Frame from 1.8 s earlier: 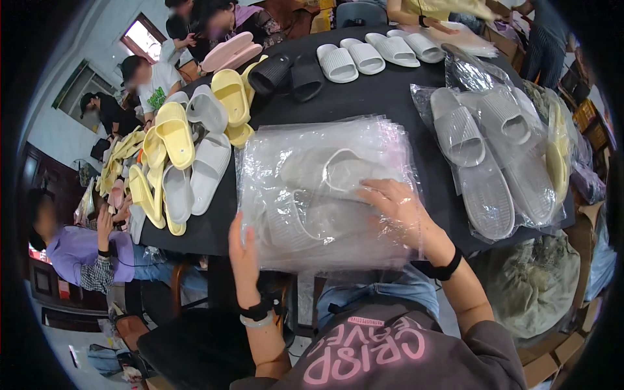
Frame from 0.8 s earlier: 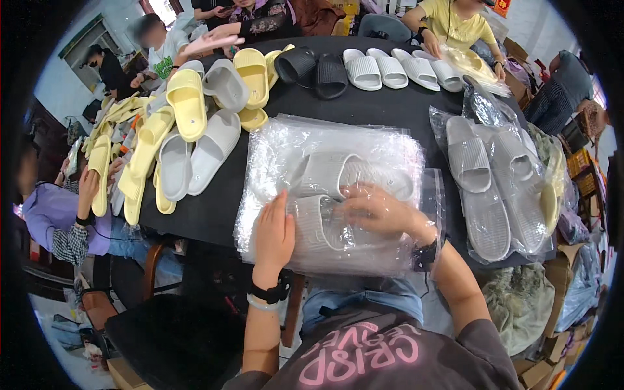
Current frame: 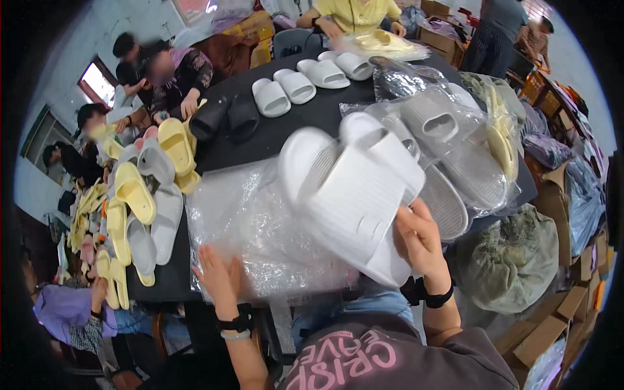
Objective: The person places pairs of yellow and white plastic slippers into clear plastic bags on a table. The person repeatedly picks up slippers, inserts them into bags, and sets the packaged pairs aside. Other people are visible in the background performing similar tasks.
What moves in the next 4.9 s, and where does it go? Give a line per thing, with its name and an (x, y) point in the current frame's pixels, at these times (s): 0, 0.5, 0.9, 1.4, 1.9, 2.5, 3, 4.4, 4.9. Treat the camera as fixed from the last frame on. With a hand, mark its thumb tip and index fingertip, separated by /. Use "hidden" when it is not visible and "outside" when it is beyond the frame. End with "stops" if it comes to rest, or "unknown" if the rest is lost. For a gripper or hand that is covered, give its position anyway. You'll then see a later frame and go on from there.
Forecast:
light grey ribbed slipper pair: (356, 193) (306, 189) (269, 219) (289, 228) (294, 229) (149, 191) (117, 183) stops
clear plastic bag: (278, 234) (258, 247) (264, 233) (264, 233) (264, 233) (264, 233) (264, 233) (264, 233) (269, 230)
left hand: (231, 260)/(206, 246) (260, 258)/(241, 240) (254, 260)/(235, 242) (243, 270)/(214, 253) (300, 237)/(289, 219) (133, 184)/(132, 177) (177, 222)/(167, 207) (228, 257)/(209, 240) (185, 214)/(184, 210)
right hand: (400, 225)/(389, 205) (352, 251)/(322, 224) (276, 247)/(260, 218) (317, 263)/(306, 239) (352, 239)/(349, 214) (337, 257)/(336, 227) (336, 266)/(333, 236) (293, 280)/(280, 252) (299, 280)/(289, 251)

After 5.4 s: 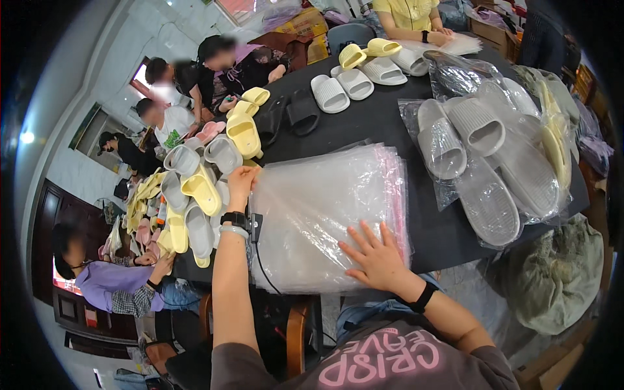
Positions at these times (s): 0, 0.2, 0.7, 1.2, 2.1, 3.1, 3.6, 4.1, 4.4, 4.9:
light grey ribbed slipper pair: (458, 132) (458, 132) (458, 132) (458, 132) (460, 131) (312, 157) (330, 221) (338, 218) stops
clear plastic bag: (450, 138) (450, 138) (450, 138) (450, 138) (450, 137) (296, 176) (324, 232) stops
left hand: (258, 168)/(256, 174) (257, 173)/(249, 166) (284, 226)/(272, 209) (314, 258)/(301, 235) (322, 256)/(303, 236) (322, 256)/(304, 237) (325, 261)/(309, 244) (262, 274)/(253, 263) (274, 256)/(267, 242) (285, 243)/(277, 229)
right hand: (347, 273)/(342, 244) (346, 274)/(340, 245) (349, 273)/(343, 242) (347, 271)/(341, 241) (451, 129)/(450, 111) (339, 111)/(338, 117) (384, 230)/(384, 206) (392, 262)/(393, 255) (367, 243)/(376, 229) (394, 240)/(380, 246)

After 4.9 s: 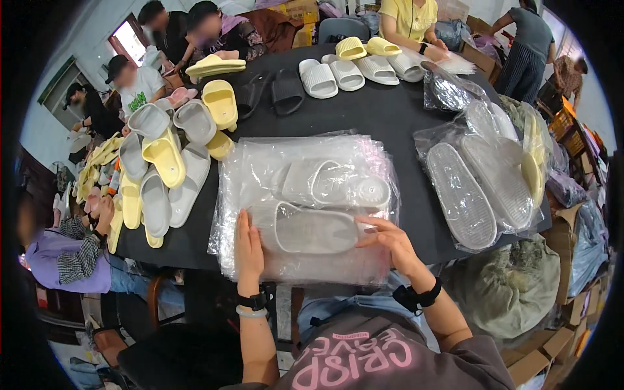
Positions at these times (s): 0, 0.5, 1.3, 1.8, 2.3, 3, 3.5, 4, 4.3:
light grey ribbed slipper pair: (317, 206) (317, 206) (314, 208) (306, 211) (389, 201) (278, 239) (317, 212) (308, 216) (233, 176)
left hand: (253, 227)/(244, 211) (255, 228)/(245, 212) (251, 229)/(246, 213) (255, 232)/(246, 213) (271, 235)/(244, 215) (288, 261)/(272, 237) (261, 245)/(248, 224) (319, 221)/(311, 200) (233, 174)/(227, 171)
right hand: (379, 234)/(361, 239) (361, 190)/(355, 175) (316, 223)/(303, 211) (297, 227)/(287, 217) (394, 217)/(385, 200) (278, 267)/(271, 243) (334, 243)/(328, 223) (364, 236)/(367, 210) (365, 238)/(366, 212)

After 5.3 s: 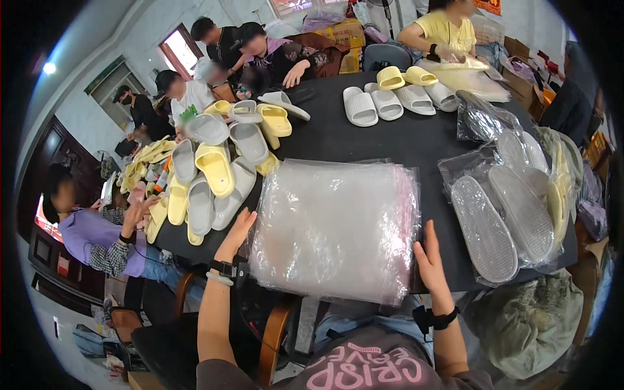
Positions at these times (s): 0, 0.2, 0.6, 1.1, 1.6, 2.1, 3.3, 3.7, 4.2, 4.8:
light grey ribbed slipper pair: (503, 221) (503, 221) (503, 221) (503, 221) (503, 221) (503, 221) (351, 225) (342, 223) (329, 228) (329, 228)
clear plastic bag: (499, 221) (499, 221) (499, 221) (499, 221) (499, 221) (499, 221) (358, 232) (344, 237) (334, 232) (327, 237)
left hand: (256, 213)/(249, 209) (270, 221)/(261, 213) (286, 211)/(282, 186) (291, 215)/(283, 191) (313, 266)/(307, 240) (317, 267)/(308, 241) (324, 272)/(317, 251) (311, 270)/(305, 250) (250, 261)/(244, 249) (258, 273)/(247, 251)
right hand: (414, 247)/(430, 223) (389, 253)/(410, 225) (371, 266)/(372, 233) (361, 276)/(357, 247) (396, 263)/(408, 233) (485, 273)/(484, 270) (322, 295)/(302, 263) (398, 258)/(404, 232) (383, 274)/(381, 257) (392, 244)/(384, 248)

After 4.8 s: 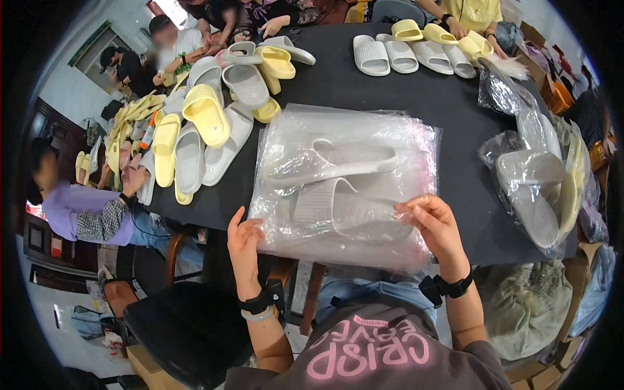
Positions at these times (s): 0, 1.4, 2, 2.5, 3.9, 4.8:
light grey ribbed slipper pair: (339, 185) (331, 192) (448, 180) (334, 191) (283, 118) (197, 75)
clear plastic bag: (343, 195) (338, 197) (339, 194) (364, 181) stops
right hand: (416, 207)/(407, 211) (340, 199)/(328, 181) (470, 195)/(467, 174) (359, 204)/(364, 180) (380, 248)/(401, 208) (417, 223)/(441, 190)

